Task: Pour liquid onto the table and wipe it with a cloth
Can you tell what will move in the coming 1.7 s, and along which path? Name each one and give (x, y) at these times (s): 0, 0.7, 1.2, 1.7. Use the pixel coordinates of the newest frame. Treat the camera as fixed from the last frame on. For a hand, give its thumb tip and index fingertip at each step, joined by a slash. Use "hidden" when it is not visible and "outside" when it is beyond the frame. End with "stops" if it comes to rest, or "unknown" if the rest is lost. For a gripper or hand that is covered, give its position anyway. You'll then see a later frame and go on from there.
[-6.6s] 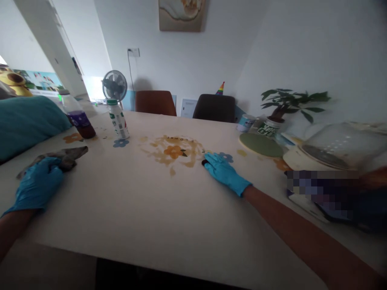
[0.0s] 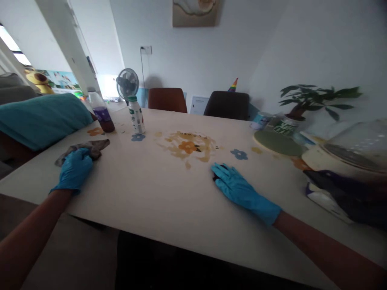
black wiping cloth: (218, 174) (127, 158) (119, 164) (195, 178)
left hand: (87, 155)/(90, 158) (86, 156)/(90, 158) (85, 156)/(90, 157) (92, 153)/(93, 144)
right hand: (215, 180)/(212, 168) (121, 164)/(120, 155) (114, 172)/(111, 166) (193, 189)/(183, 178)

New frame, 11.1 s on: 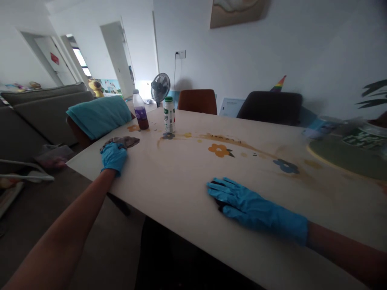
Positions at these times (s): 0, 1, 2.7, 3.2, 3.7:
black wiping cloth: (220, 197) (141, 150) (192, 151) (165, 138) (168, 169)
right hand: (220, 210)/(206, 192) (136, 149)/(139, 146) (187, 154)/(186, 147) (161, 138)/(161, 135) (165, 178)/(159, 167)

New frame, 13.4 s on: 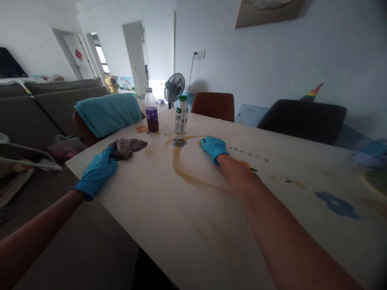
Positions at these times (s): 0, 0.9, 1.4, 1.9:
black wiping cloth: (206, 147) (250, 169) (287, 188) (272, 177)

